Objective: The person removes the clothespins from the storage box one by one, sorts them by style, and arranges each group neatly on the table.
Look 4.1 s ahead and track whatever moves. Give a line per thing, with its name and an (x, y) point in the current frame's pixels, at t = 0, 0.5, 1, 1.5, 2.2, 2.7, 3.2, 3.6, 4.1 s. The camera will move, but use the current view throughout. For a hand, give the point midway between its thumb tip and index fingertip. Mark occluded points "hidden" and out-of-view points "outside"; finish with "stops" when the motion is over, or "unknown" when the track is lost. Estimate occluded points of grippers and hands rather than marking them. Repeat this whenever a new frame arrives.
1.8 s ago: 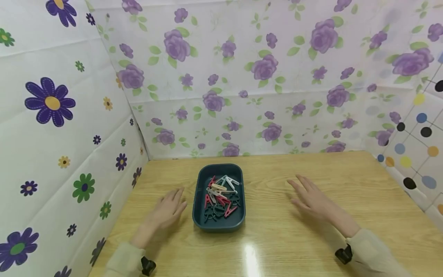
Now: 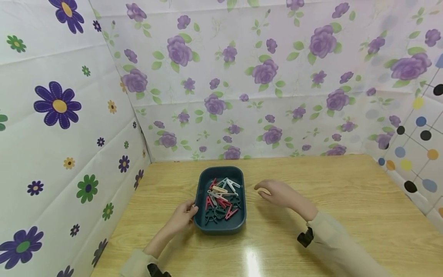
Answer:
white clothespin: (232, 185) (232, 185) (229, 183) (227, 183) (223, 183) (229, 175) (245, 169) (257, 175) (267, 181)
right hand: (253, 190) (236, 182) (229, 183) (226, 187) (223, 183) (225, 175) (240, 169) (253, 177) (263, 186)

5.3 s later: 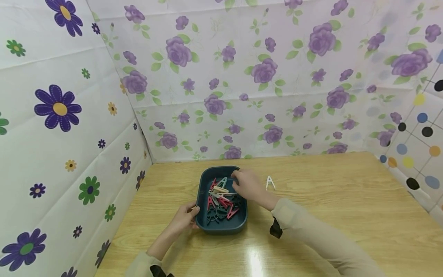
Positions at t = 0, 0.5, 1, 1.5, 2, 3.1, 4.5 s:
gray-blue clothespin: (214, 198) (214, 198) (212, 196) (214, 197) (212, 197) (218, 188) (257, 173)
right hand: (229, 179) (216, 196) (213, 199) (216, 202) (214, 204) (217, 190) (251, 174)

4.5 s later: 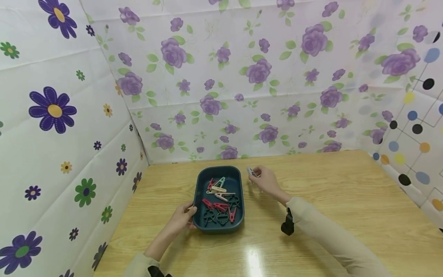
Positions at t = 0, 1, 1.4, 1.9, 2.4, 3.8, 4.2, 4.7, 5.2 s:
gray-blue clothespin: (253, 172) (275, 177) (275, 178) (276, 179) stops
right hand: (247, 173) (270, 181) (272, 182) (273, 183) (274, 183) (236, 175) (225, 179) (219, 186) (216, 190)

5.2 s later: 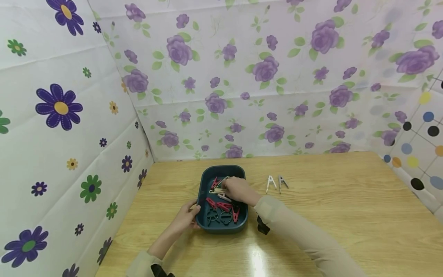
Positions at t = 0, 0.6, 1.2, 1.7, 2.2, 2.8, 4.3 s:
beige clothespin: (219, 190) (216, 203) (214, 196) (215, 194) (214, 196) (215, 186) (231, 170)
right hand: (220, 189) (217, 199) (214, 196) (213, 195) (217, 199) (215, 190) (229, 174)

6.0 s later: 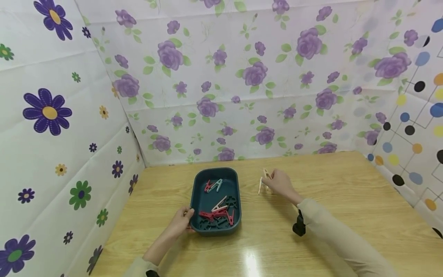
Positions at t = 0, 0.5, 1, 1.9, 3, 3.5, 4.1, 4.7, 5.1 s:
beige clothespin: (267, 175) (278, 178) (286, 181) stops
right hand: (265, 180) (275, 183) (283, 187) (281, 187) (281, 186) (282, 185) (276, 178) (258, 178) (244, 178)

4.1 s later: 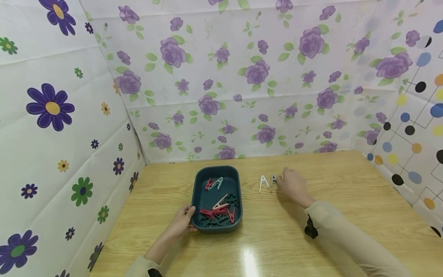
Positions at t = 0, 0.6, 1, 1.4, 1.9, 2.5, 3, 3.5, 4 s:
pale pink clothespin: (221, 204) (221, 204) (221, 204) (221, 204) (221, 204) (216, 201) (215, 204) (215, 206) (210, 210)
right hand: (277, 177) (259, 177) (245, 176) (228, 182) (220, 200) (220, 196) (216, 204) (215, 207) (211, 212)

